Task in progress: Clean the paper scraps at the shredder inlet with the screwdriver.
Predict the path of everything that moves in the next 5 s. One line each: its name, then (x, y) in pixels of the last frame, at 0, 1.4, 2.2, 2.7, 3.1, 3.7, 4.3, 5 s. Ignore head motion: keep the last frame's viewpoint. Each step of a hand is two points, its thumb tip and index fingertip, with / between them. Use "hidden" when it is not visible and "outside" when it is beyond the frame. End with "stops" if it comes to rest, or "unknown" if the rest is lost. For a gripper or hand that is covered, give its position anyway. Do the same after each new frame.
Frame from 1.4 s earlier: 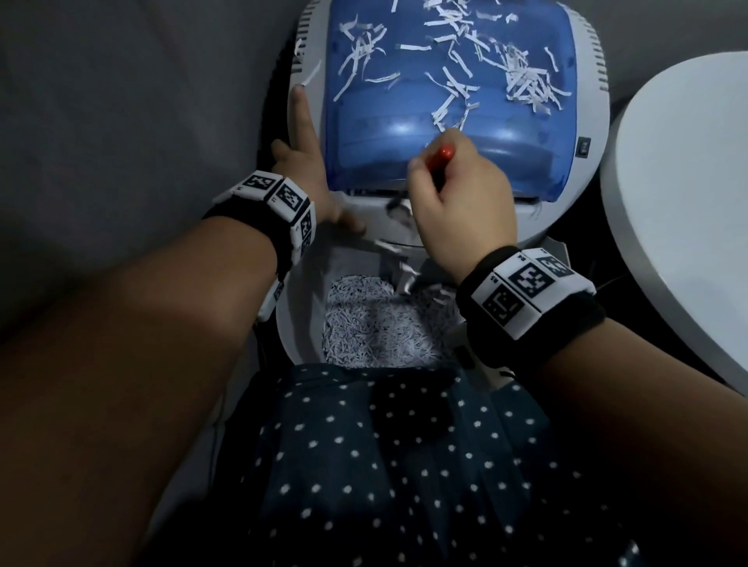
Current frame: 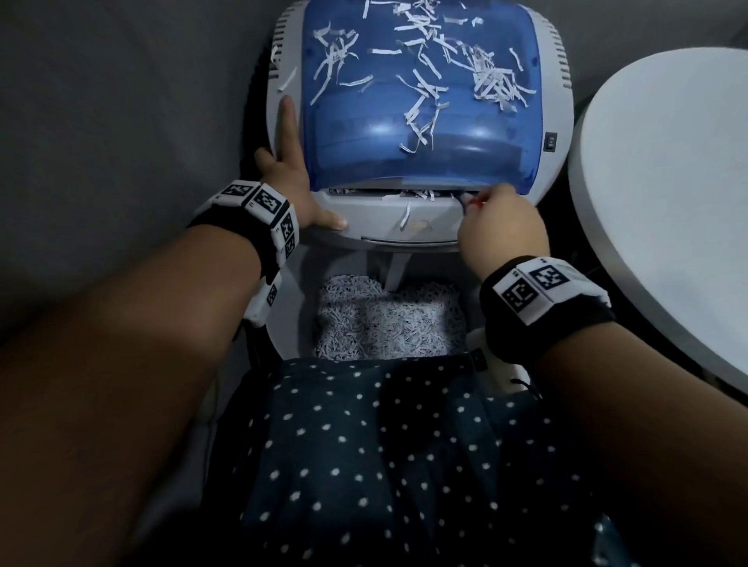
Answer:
red-handled screwdriver: (472, 203) (373, 160) (523, 179) (434, 204) (408, 200) (364, 156) (442, 166) (402, 209)
right hand: (473, 203)/(476, 205) (366, 151)/(366, 153) (513, 169)/(507, 174) (435, 200)/(426, 203) (402, 197)/(395, 194) (353, 150)/(351, 150) (436, 154)/(438, 163) (397, 199)/(394, 200)

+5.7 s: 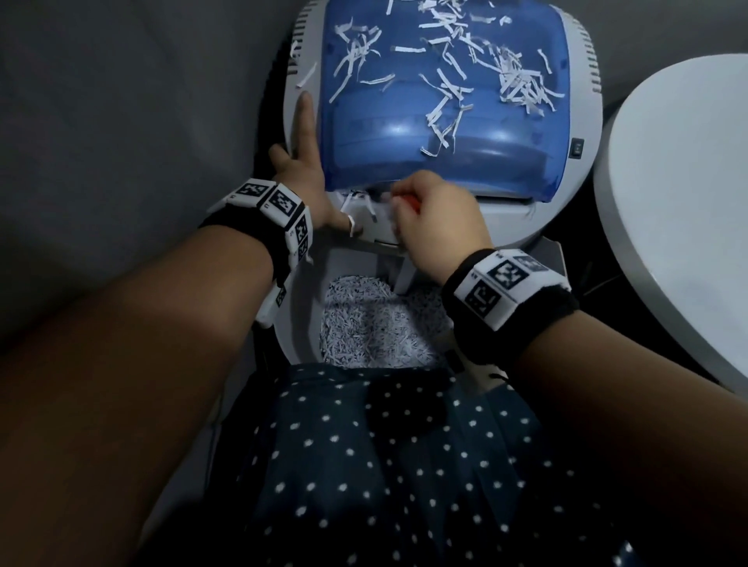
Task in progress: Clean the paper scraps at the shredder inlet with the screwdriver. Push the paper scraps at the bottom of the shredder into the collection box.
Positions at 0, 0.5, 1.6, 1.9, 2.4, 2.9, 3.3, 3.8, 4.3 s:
red-handled screwdriver: (403, 201) (407, 179) (417, 213) (401, 203) (392, 187) (490, 177) (446, 223) (408, 354) (408, 354)
right hand: (389, 198)/(386, 193) (396, 168)/(403, 185) (415, 203)/(409, 205) (395, 197)/(393, 191) (384, 183)/(385, 181) (480, 160)/(481, 166) (462, 215)/(444, 218) (454, 230)/(439, 220) (399, 273)/(395, 279)

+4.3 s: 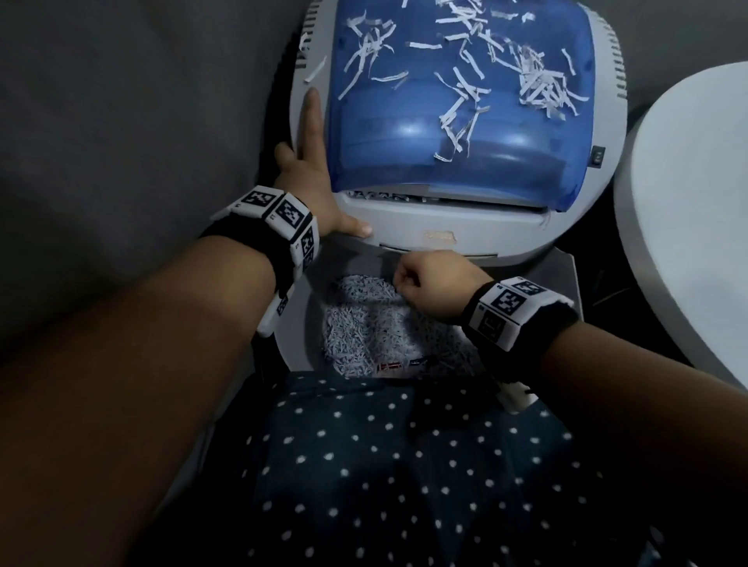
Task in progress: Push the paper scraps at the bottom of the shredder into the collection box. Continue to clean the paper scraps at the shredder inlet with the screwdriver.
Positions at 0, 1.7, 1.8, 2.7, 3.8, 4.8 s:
red-handled screwdriver: (401, 364) hidden hidden (389, 298) (426, 222) (407, 180)
left hand: (369, 233)/(303, 95) (331, 296)/(304, 233) (331, 295)/(301, 230) (343, 231)/(303, 119) (351, 222)/(312, 108) (360, 228)/(308, 111)

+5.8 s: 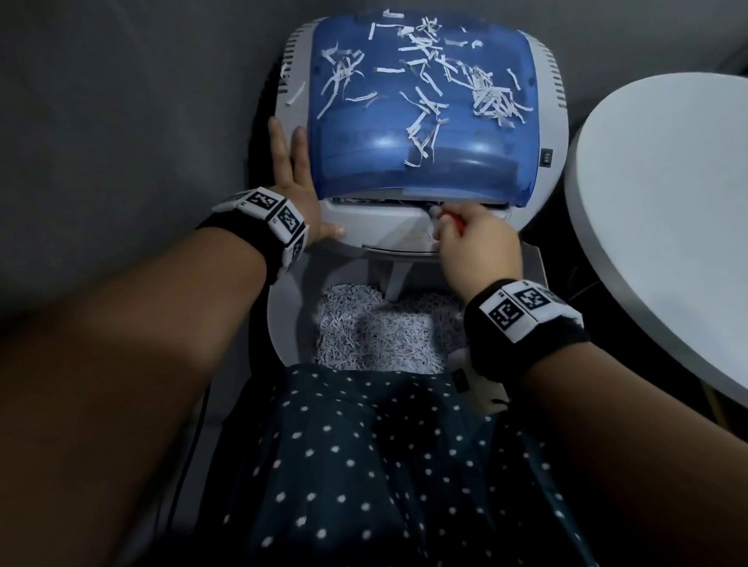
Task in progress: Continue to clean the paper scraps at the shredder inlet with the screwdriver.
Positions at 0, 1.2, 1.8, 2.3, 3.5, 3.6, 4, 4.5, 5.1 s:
red-handled screwdriver: (448, 217) (410, 187) (414, 208) (444, 200) (435, 204) (429, 206) (444, 201) (458, 200) (422, 205)
left hand: (339, 236)/(295, 127) (341, 235)/(294, 129) (332, 233)/(283, 129) (336, 230)/(279, 128) (343, 208)/(288, 129) (340, 202)/(291, 124) (347, 201)/(300, 116) (338, 200)/(294, 118) (325, 200)/(270, 129)
right hand: (448, 212)/(441, 208) (400, 185)/(401, 186) (407, 206)/(403, 204) (445, 198)/(441, 201) (431, 194)/(427, 200) (427, 196)/(423, 202) (442, 190)/(436, 197) (454, 187)/(449, 195) (420, 194)/(414, 201)

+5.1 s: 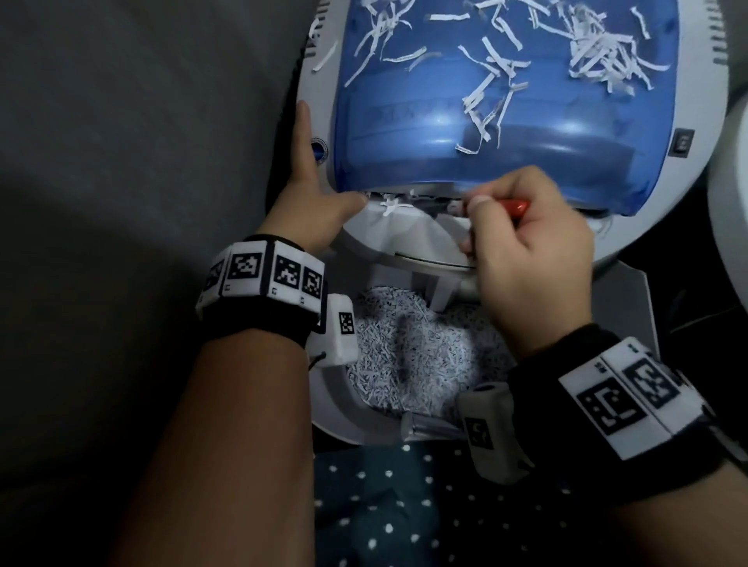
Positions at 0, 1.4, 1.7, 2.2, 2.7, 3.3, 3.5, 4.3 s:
red-handled screwdriver: (482, 208) (434, 198) (491, 195) (426, 211) (479, 202) (481, 215) (530, 213) (572, 229)
left hand: (357, 194)/(296, 102) (326, 203)/(289, 100) (352, 188)/(292, 98) (359, 193)/(288, 107) (365, 193)/(288, 106) (374, 193)/(289, 110) stops
right hand: (480, 192)/(470, 202) (429, 186)/(421, 196) (491, 174)/(483, 185) (424, 201)/(415, 201) (479, 185)/(463, 190) (479, 205)/(469, 203) (530, 198)/(517, 201) (563, 208)/(547, 209)

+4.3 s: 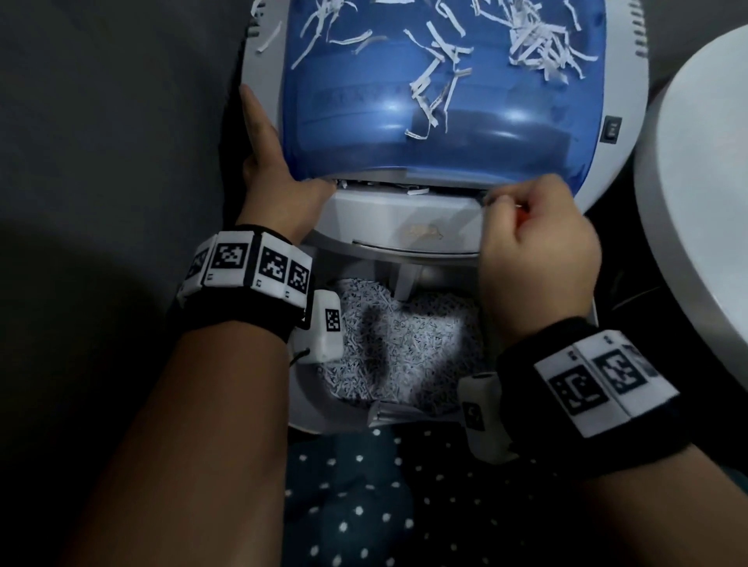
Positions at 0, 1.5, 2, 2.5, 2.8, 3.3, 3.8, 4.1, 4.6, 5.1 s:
red-handled screwdriver: (514, 212) (488, 213) (466, 210) (432, 209) (417, 207) (447, 197) (374, 205) (405, 191) (388, 209) (452, 197)
left hand: (332, 178)/(235, 96) (320, 180)/(238, 101) (318, 180)/(238, 96) (310, 178)/(239, 96) stops
right hand: (505, 192)/(492, 193) (477, 198)/(466, 193) (456, 196)/(443, 191) (417, 196)/(404, 196) (401, 194)/(393, 199) (434, 178)/(422, 186) (370, 194)/(355, 201) (405, 178)/(385, 189) (380, 199)/(365, 198) (458, 181)/(437, 188)

